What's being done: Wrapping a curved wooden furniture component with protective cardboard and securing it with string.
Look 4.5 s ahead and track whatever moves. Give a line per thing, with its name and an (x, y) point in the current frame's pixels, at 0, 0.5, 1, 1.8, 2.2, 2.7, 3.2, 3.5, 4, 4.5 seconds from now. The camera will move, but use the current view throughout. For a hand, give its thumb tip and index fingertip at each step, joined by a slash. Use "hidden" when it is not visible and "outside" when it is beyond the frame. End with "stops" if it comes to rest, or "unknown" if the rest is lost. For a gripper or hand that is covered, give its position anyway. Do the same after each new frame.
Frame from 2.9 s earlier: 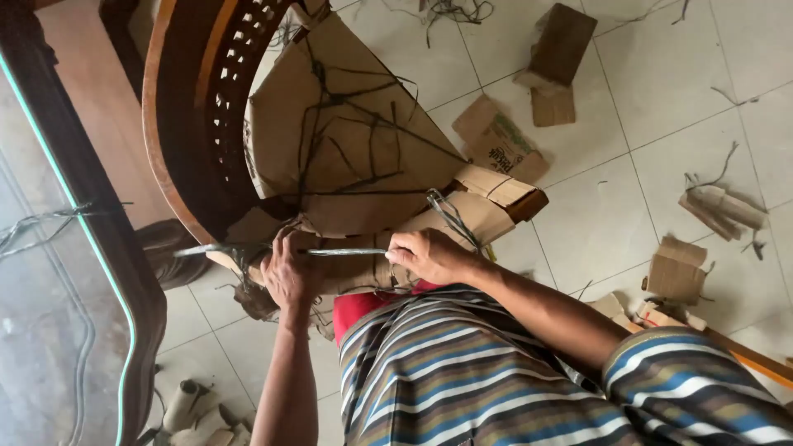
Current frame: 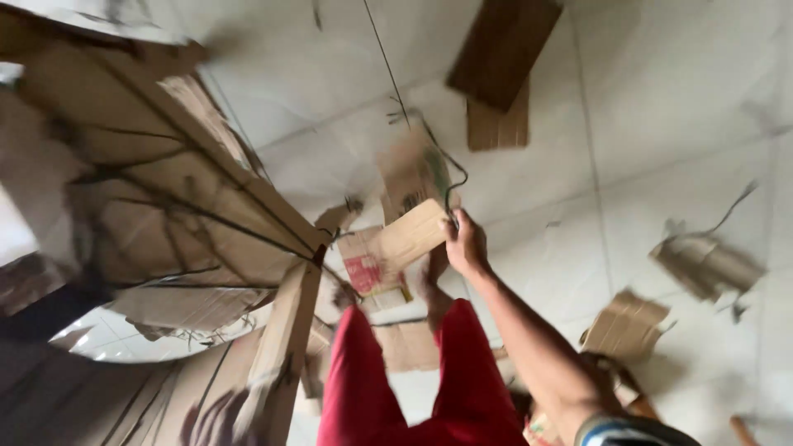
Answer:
creased cardboard sheet with red mark: (406, 238) (318, 159) outside outside outside outside outside outside outside outside
gray plastic string: (454, 173) hidden hidden hidden hidden hidden outside outside outside outside
left hand: (250, 419)/(245, 389) (252, 435)/(232, 414) outside outside outside outside outside outside outside outside
right hand: (444, 221)/(449, 214) (423, 154)/(434, 174) outside unknown

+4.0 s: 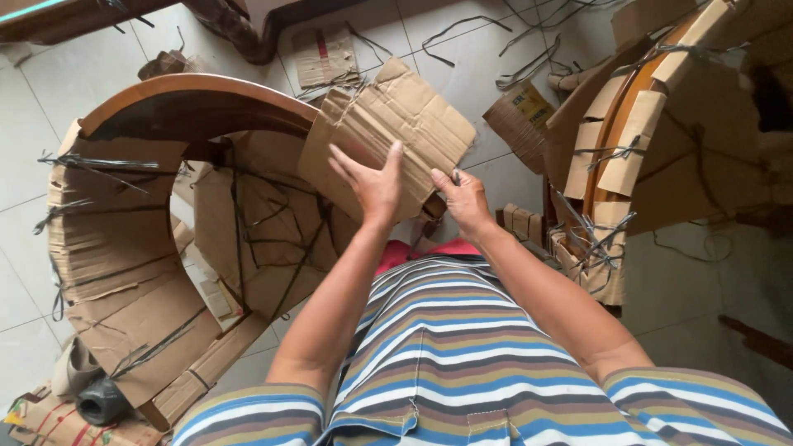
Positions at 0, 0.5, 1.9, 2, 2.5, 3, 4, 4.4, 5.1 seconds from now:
creased cardboard sheet with red mark: (387, 134) (366, 157) (332, 162) (328, 161) (344, 158) (360, 158) (358, 158) (346, 137) (339, 140)
gray plastic string: (455, 177) (491, 120) (365, 157) (369, 156) (354, 192) (361, 181) (362, 162) (367, 143) (366, 143)
left hand: (402, 150)/(333, 146) (402, 154)/(366, 154) (376, 184)/(348, 163) (382, 182)/(357, 160) (351, 183)/(364, 170) (351, 176)/(373, 177) (367, 174)/(356, 160) (370, 158)/(353, 142) (376, 162)/(364, 145)
right hand: (423, 165)/(426, 179) (505, 119)/(484, 126) (367, 193)/(371, 189) (367, 197)/(372, 190) (360, 154)/(354, 123) (362, 161)/(368, 123) (357, 135)/(358, 121) (359, 84)/(362, 74) (338, 86)/(364, 71)

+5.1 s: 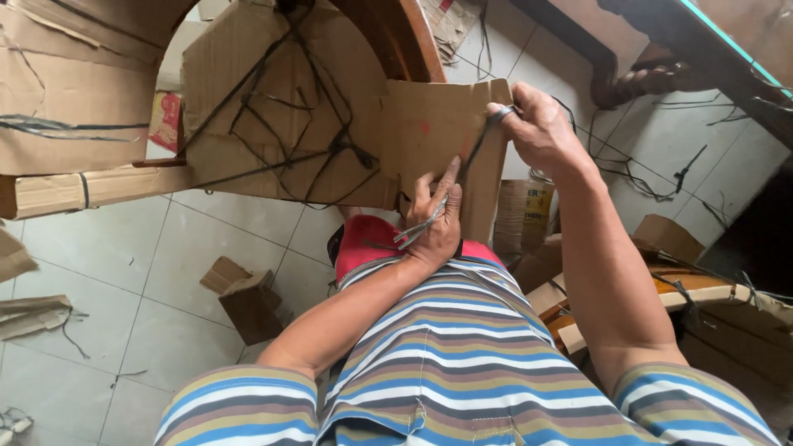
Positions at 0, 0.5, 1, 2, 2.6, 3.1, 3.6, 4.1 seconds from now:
creased cardboard sheet with red mark: (446, 142) (441, 142) (445, 146) (451, 144) (460, 138) (429, 135) (441, 137) (444, 137)
gray plastic string: (463, 167) (467, 160) (447, 113) (512, 111) (529, 131) (513, 141) (427, 150) (448, 185)
left hand: (456, 189)/(456, 163) (457, 181)/(459, 154) (469, 163)/(431, 155) (473, 157)/(421, 136) (488, 158)/(430, 140) (459, 169)/(432, 150) (454, 189)/(438, 166) (421, 159)/(430, 174)
right hand: (492, 106)/(525, 119) (500, 102)/(515, 117) (498, 109)/(499, 93) (490, 145)/(467, 159) (504, 154)/(494, 171) (501, 155)/(505, 133) (458, 174)/(451, 149) (470, 182)/(484, 151)

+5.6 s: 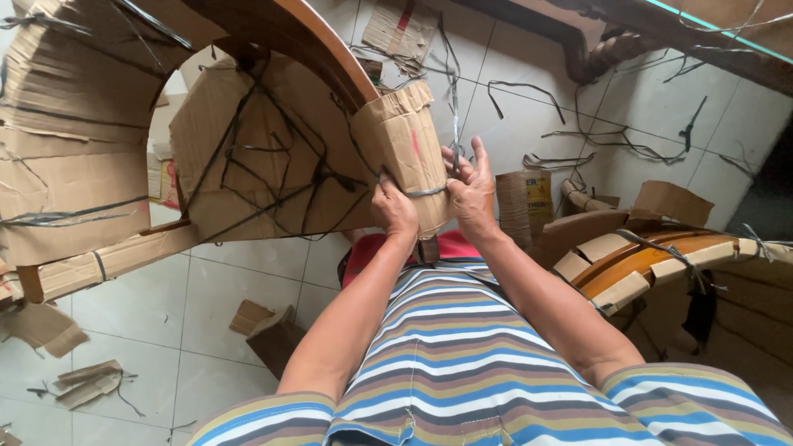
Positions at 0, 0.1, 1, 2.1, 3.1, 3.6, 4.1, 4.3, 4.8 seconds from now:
creased cardboard sheet with red mark: (405, 149) (404, 149) (401, 147) (403, 144) (393, 148) (399, 157) (402, 159) (405, 166) (409, 158)
gray plastic string: (428, 192) (427, 192) (424, 193) (423, 193) (376, 172) (394, 183) (397, 186) (401, 189) (429, 199)
left hand: (379, 173)/(393, 179) (380, 173)/(394, 179) (381, 172)/(396, 177) (379, 172)/(394, 176) (387, 173)/(394, 175) (381, 170)/(398, 176) (374, 147)/(392, 148) (380, 137)/(399, 139) (420, 130)/(436, 138)
right hand: (447, 185)/(479, 137) (447, 185)/(478, 137) (447, 187)/(467, 135) (446, 166)/(447, 148) (397, 172)/(413, 130) (396, 171)/(411, 129) (401, 172)/(418, 128) (407, 175)/(424, 133) (408, 170)/(459, 131)

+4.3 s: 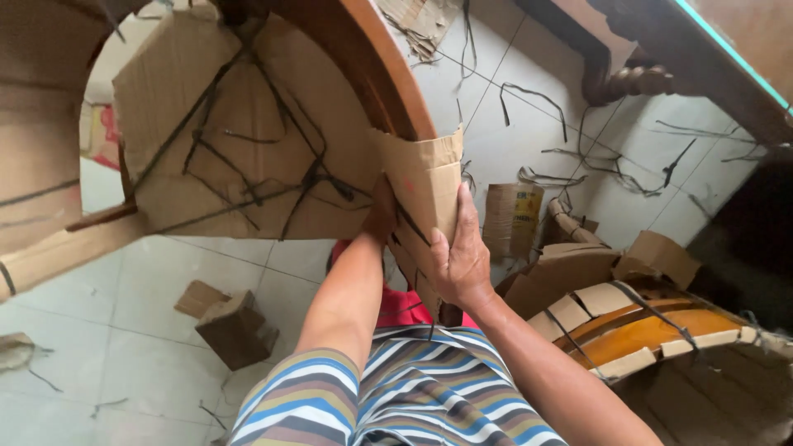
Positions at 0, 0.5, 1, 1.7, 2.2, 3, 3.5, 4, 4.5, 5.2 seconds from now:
creased cardboard sheet with red mark: (421, 198) (417, 192) (400, 193) (399, 191) (393, 190) (383, 212) (408, 206) (423, 201) (420, 201) (431, 192)
gray plastic string: (413, 225) (444, 243) (437, 242) (437, 239) (433, 239) (408, 251) (414, 255) (399, 258) (386, 259) (435, 225)
left hand: (388, 146)/(408, 149) (437, 147)/(450, 156) (413, 174)/(425, 182) (400, 181)/(411, 186) (403, 180)/(412, 186) (380, 180)/(388, 185) (447, 151)/(445, 158) (439, 171)/(435, 173) (459, 249)/(418, 206) (465, 230)/(463, 200)
right hand: (436, 232)/(464, 184) (438, 227)/(504, 186) (447, 216)/(449, 178) (453, 213)/(449, 181) (453, 215)/(450, 185) (427, 174)/(431, 169) (408, 178)/(402, 183) (414, 180)/(409, 185) (394, 203)/(395, 198) (469, 197)/(463, 205)

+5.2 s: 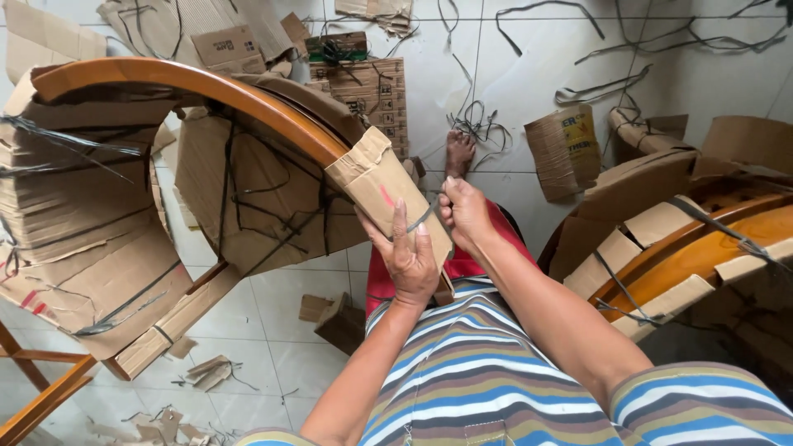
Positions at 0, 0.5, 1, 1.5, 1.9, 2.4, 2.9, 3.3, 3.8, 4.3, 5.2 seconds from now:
gray plastic string: (424, 217) (423, 228) (396, 245) (390, 247) (389, 232) (406, 228) (421, 226) (417, 232) (415, 233) (409, 230) (419, 235)
left hand: (421, 226)/(402, 202) (425, 228)/(405, 205) (410, 226)/(404, 210) (389, 240)/(402, 216) (376, 238)/(392, 220) (409, 220)/(403, 227) (430, 224)/(422, 225) (411, 240)/(410, 243) (413, 233)/(416, 226) (417, 231)/(420, 233) (405, 227)/(405, 227)
right hand: (448, 178)/(445, 188) (447, 202)/(446, 216) (415, 237)/(410, 235) (399, 240)/(398, 223) (413, 216)/(409, 220) (416, 242)/(417, 250) (427, 232)/(429, 238) (434, 222)/(429, 240) (416, 252)/(413, 256) (406, 230)/(406, 219) (440, 242)/(437, 240)

